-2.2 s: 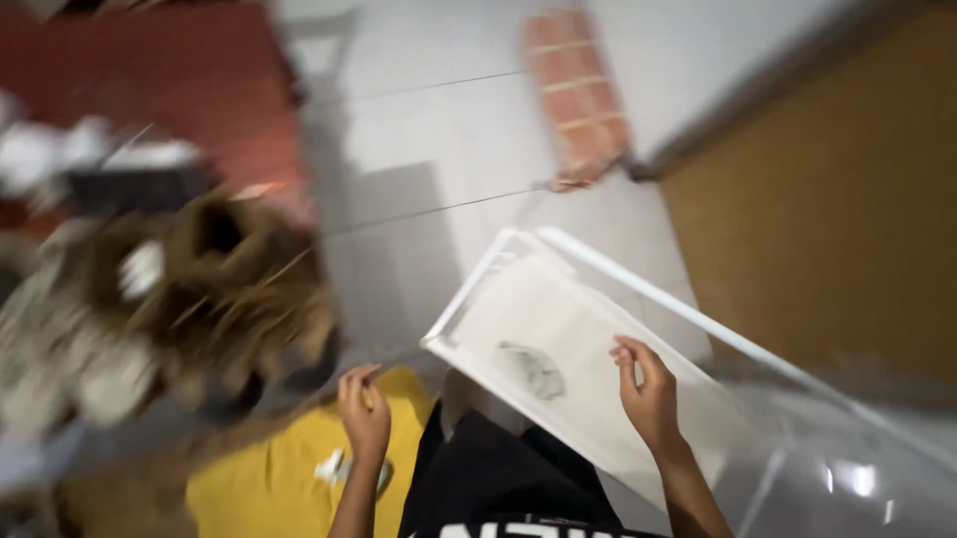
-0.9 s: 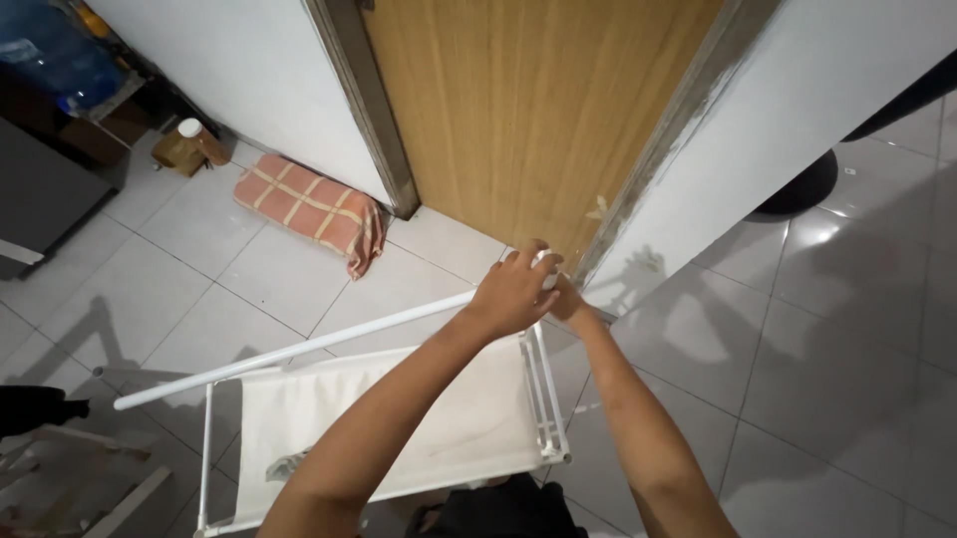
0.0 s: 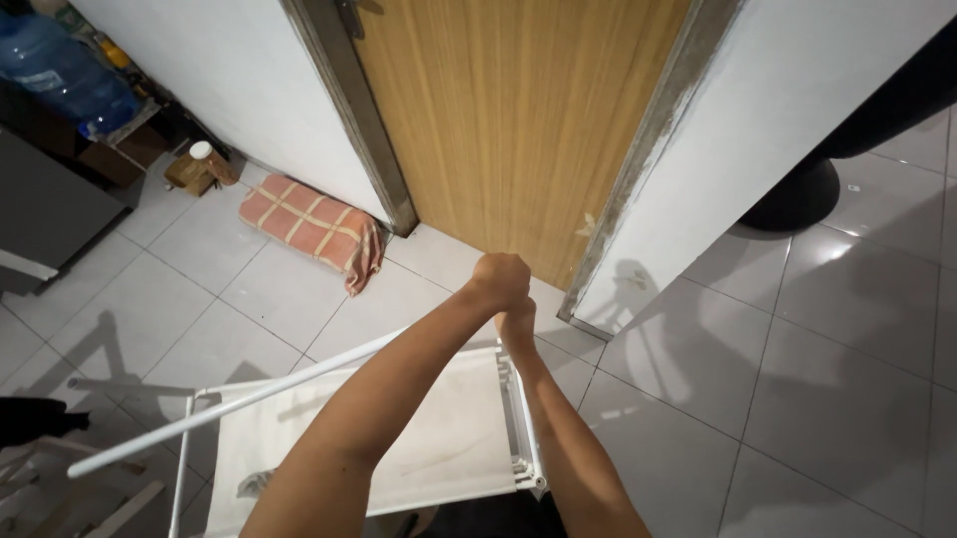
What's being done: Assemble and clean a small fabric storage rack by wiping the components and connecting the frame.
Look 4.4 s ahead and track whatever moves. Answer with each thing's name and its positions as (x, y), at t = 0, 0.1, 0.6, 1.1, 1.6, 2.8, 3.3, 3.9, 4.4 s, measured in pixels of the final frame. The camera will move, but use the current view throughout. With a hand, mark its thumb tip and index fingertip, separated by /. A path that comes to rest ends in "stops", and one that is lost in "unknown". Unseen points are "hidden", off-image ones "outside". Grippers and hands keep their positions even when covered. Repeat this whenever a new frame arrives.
long white rod: (292, 380) (289, 406) (274, 366) (259, 327) (180, 473) hidden hidden (374, 407) (345, 444)
left hand: (524, 298)/(512, 290) (527, 301)/(513, 290) (516, 289)/(516, 294) (526, 302)/(503, 299) (517, 291)/(504, 301) (497, 303)/(487, 311) (493, 303)/(483, 315) (489, 298)/(475, 322) (483, 323)/(468, 328)
right hand: (597, 404)/(601, 405) (593, 415)/(596, 416) (583, 414)/(584, 415) (580, 420)/(579, 422) (498, 315)/(496, 317) (486, 307)/(486, 319) (484, 302)/(483, 318) (475, 313)/(482, 320) (484, 313)/(483, 320)

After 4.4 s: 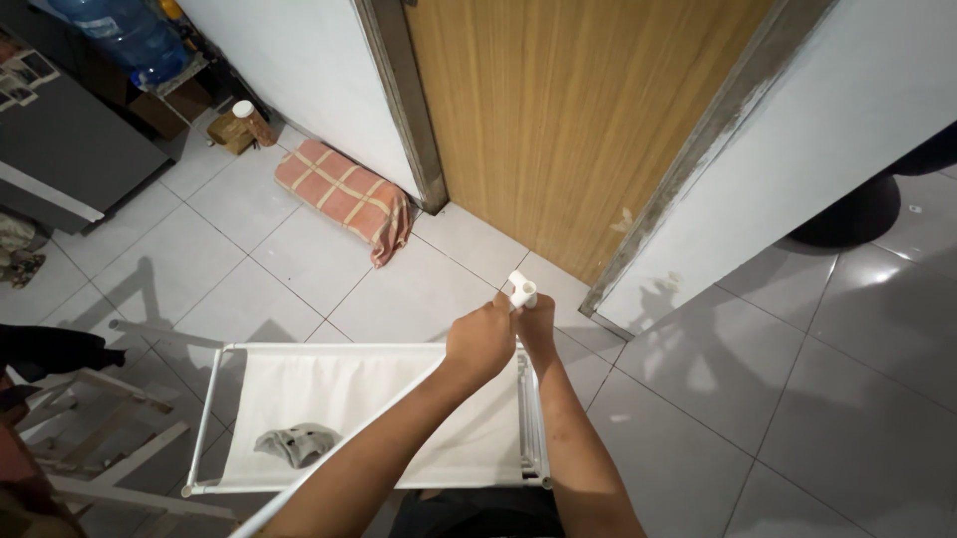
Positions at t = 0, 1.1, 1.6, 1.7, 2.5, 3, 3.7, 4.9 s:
long white rod: (366, 424) (279, 514) (273, 516) (274, 513) (287, 529) outside outside outside
gray wiping cloth: (296, 444) (296, 444) (296, 444) (296, 444) (296, 444) (296, 444) (296, 444) (228, 514)
left hand: (517, 319)/(500, 321) (519, 325)/(511, 318) (519, 325)/(510, 335) (515, 322)/(509, 341) (520, 318)/(517, 314) (474, 327)/(472, 333) outside outside
right hand: (515, 306)/(513, 313) (522, 302)/(525, 307) (519, 297)/(521, 303) (527, 297)/(528, 292) (518, 289)/(517, 301) (542, 281)/(544, 281) (544, 326)/(577, 318) (228, 512)/(242, 481)

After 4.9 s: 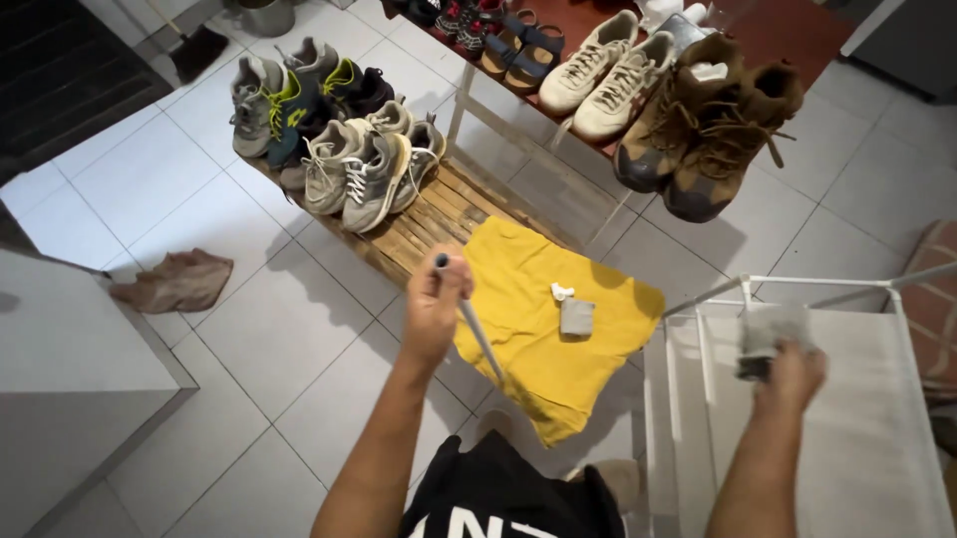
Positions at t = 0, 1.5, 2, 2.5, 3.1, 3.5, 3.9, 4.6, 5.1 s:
long white rod: (473, 323) (552, 299) (555, 304) (520, 180) (436, 123) (359, 37) (351, 39) (360, 40) (414, 33)
gray wiping cloth: (773, 338) (564, 323) (621, 302) (533, 202) (444, 213) (474, 250) (504, 263) (539, 264) (585, 223)
left hand: (462, 262)/(471, 283) (395, 155)/(444, 181) (327, 257)/(392, 282) (373, 103)/(401, 141) (349, 23)/(380, 82) outside outside outside outside
right hand: (763, 331)/(784, 336) (554, 331)/(565, 310) (611, 317)/(626, 298) (522, 218)/(541, 206) (430, 206)/(437, 205) (462, 234)/(467, 238) (487, 247)/(500, 248) (519, 248)/(531, 249) (569, 219)/(581, 217)

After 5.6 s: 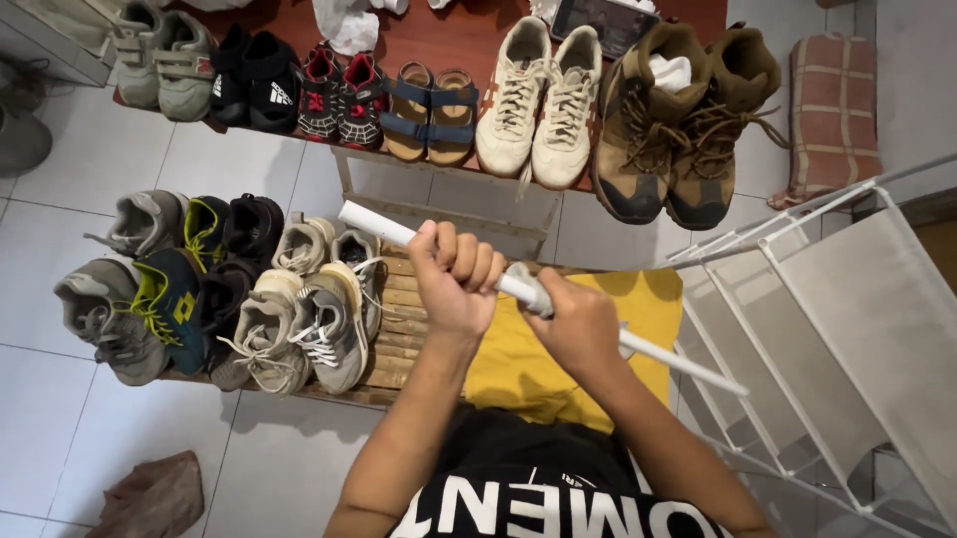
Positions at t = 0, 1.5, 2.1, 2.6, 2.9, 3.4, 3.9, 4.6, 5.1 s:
long white rod: (516, 287) (360, 339) (363, 310) (459, 276) (514, 294) (553, 291) (542, 326) (756, 181) (695, 338)
gray wiping cloth: (529, 290) (631, 381) (633, 324) (630, 298) (554, 340) (589, 296) (569, 360) (662, 207) (793, 284)
left hand: (417, 222)/(437, 266) (122, 291)/(162, 343) (109, 275)/(145, 324) (251, 227)/(278, 259) (400, 212)/(415, 255) (321, 202)/(359, 240) (365, 234)/(395, 287) (591, 313)/(587, 306) (587, 384)/(567, 402)
right hand: (521, 309)/(539, 291) (615, 393)/(617, 392) (620, 341)/(619, 330) (619, 316)/(627, 287) (547, 343)/(548, 315) (577, 299)/(593, 298) (555, 360)/(549, 346) (708, 169)/(681, 182) (825, 251)/(793, 259)

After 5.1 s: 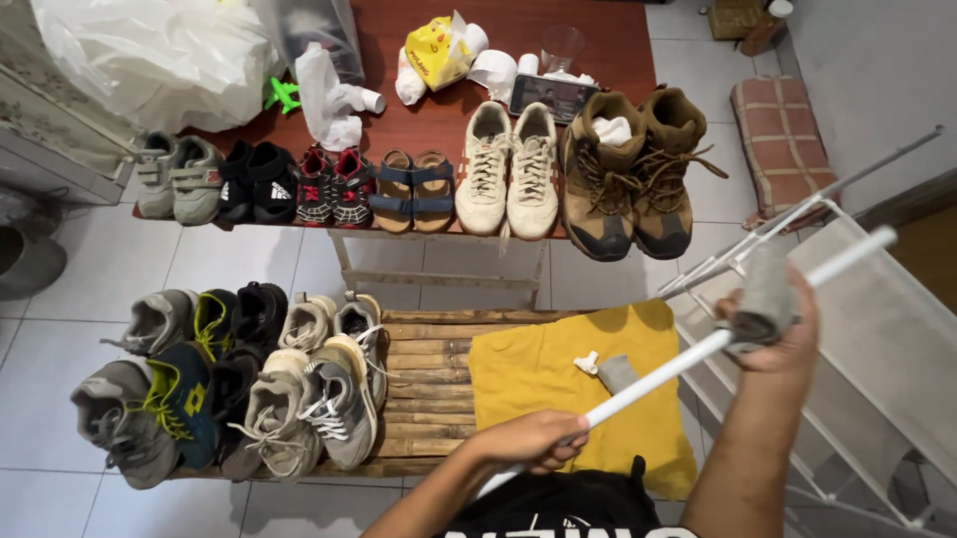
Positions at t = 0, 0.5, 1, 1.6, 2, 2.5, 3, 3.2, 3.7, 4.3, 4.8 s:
long white rod: (680, 362) (649, 352) (704, 280) (684, 402) (660, 384) (716, 315) (716, 398) (711, 369) (649, 226) (734, 318) (531, 371)
gray wiping cloth: (763, 299) (813, 289) (651, 266) (846, 325) (855, 292) (684, 305) (874, 376) (807, 338) (554, 331) (710, 307) (943, 343)
left hand: (588, 421)/(571, 442) (538, 393)/(543, 391) (540, 358)/(542, 340) (535, 467)/(517, 487) (523, 440)/(498, 455) (578, 389)/(556, 395) (546, 446)/(515, 451) (543, 424)/(516, 437) (566, 382)/(560, 390) (525, 437)/(511, 433) (429, 459)/(427, 453)
right hand: (782, 265)/(757, 276) (861, 264)/(823, 264) (710, 253)/(685, 241) (909, 288)/(876, 298) (945, 279)/(882, 287) (760, 282)/(728, 296) outside/(919, 365) (888, 310)/(856, 354) (580, 303)/(579, 318) (757, 275)/(740, 285) outside/(921, 276)

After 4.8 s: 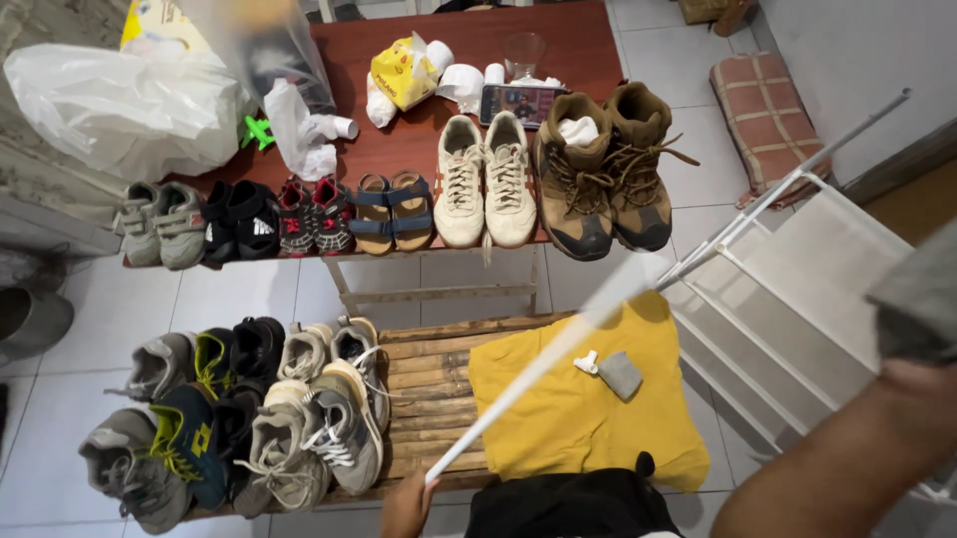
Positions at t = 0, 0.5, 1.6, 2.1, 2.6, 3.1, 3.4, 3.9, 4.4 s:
long white rod: (531, 374) (614, 344) (696, 292) (565, 287) (426, 422) (356, 442) (363, 424) (449, 418) (488, 406)
gray wiping cloth: (918, 306) (852, 301) (642, 355) (532, 415) (523, 442) (582, 422) (602, 383) (532, 406) (556, 388)
left hand: (438, 474)/(436, 468) (462, 469)/(458, 485) (534, 454)/(521, 501) (525, 411)/(532, 432) (318, 398)/(366, 381) (177, 442)/(240, 454) (210, 424)/(268, 445) (402, 396)/(411, 432) (250, 413)/(299, 440)
right hand: (925, 249)/(889, 241) (934, 304)/(891, 277) (678, 324)/(674, 358) (532, 393)/(534, 399) (503, 451)/(517, 449) (571, 435)/(584, 435) (592, 403)/(592, 390) (533, 413)/(541, 413) (552, 395)/(560, 395)

